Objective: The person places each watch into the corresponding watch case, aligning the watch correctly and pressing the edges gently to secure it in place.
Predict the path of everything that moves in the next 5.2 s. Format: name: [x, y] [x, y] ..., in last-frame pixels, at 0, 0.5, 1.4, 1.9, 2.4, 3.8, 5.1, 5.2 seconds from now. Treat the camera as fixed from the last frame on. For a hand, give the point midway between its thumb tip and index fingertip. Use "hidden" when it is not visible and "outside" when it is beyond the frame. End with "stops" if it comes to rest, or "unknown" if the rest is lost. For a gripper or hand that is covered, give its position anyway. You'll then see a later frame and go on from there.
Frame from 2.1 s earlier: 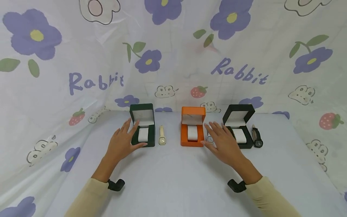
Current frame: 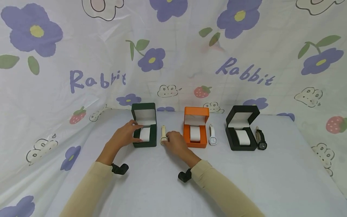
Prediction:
cream square-faced watch: [164, 139] [163, 140] [161, 142] [163, 143] [167, 142] [181, 136] stops
white watch pillow: [145, 134] [145, 135] [145, 134] [145, 133] [145, 130] [174, 138] [172, 133] [172, 133]
left hand: [149, 132] [150, 132] [149, 131] [149, 130] [149, 128] [175, 134] [175, 130] [175, 131]
right hand: [168, 137] [168, 136] [165, 138] [167, 139] [170, 139] [184, 130] stops

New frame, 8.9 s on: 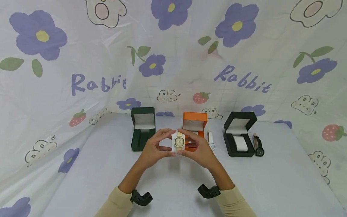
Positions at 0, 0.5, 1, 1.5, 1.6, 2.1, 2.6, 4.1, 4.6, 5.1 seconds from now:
cream square-faced watch: [179, 142] [179, 142] [177, 140] [177, 140] [177, 140] [173, 139] [165, 135] [145, 129] [143, 131] [143, 133]
white watch pillow: [177, 143] [177, 143] [175, 142] [175, 142] [175, 142] [172, 141] [165, 139] [144, 132] [143, 134] [143, 136]
left hand: [178, 139] [178, 139] [176, 138] [176, 139] [176, 139] [173, 137] [166, 136] [147, 129] [146, 131] [146, 133]
right hand: [180, 138] [180, 138] [182, 139] [181, 140] [181, 140] [178, 139] [171, 136] [153, 129] [151, 131] [151, 133]

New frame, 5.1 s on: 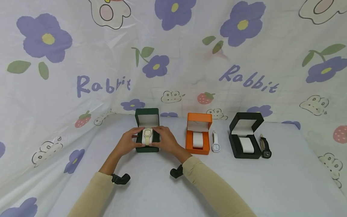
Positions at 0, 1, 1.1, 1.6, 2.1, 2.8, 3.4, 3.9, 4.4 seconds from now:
right hand: [155, 134] [157, 131] [158, 128] [163, 116] [160, 116] [160, 116] [159, 120] [158, 121] [157, 124]

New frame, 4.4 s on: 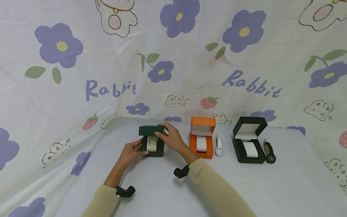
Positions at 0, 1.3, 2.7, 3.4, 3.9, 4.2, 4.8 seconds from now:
left hand: [151, 142] [151, 143] [151, 143] [151, 141] [150, 137] [153, 135] [161, 133]
right hand: [161, 127] [161, 133] [160, 142] [160, 141] [165, 139] [171, 138] [185, 136]

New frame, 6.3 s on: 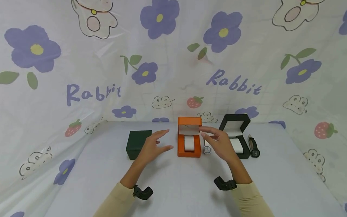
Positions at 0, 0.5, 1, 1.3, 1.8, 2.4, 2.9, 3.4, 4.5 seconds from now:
left hand: [174, 136] [180, 137] [183, 138] [186, 139] [187, 139] [190, 139] stops
right hand: [200, 129] [206, 129] [207, 131] [207, 133] [207, 137] [207, 141] [206, 144] stops

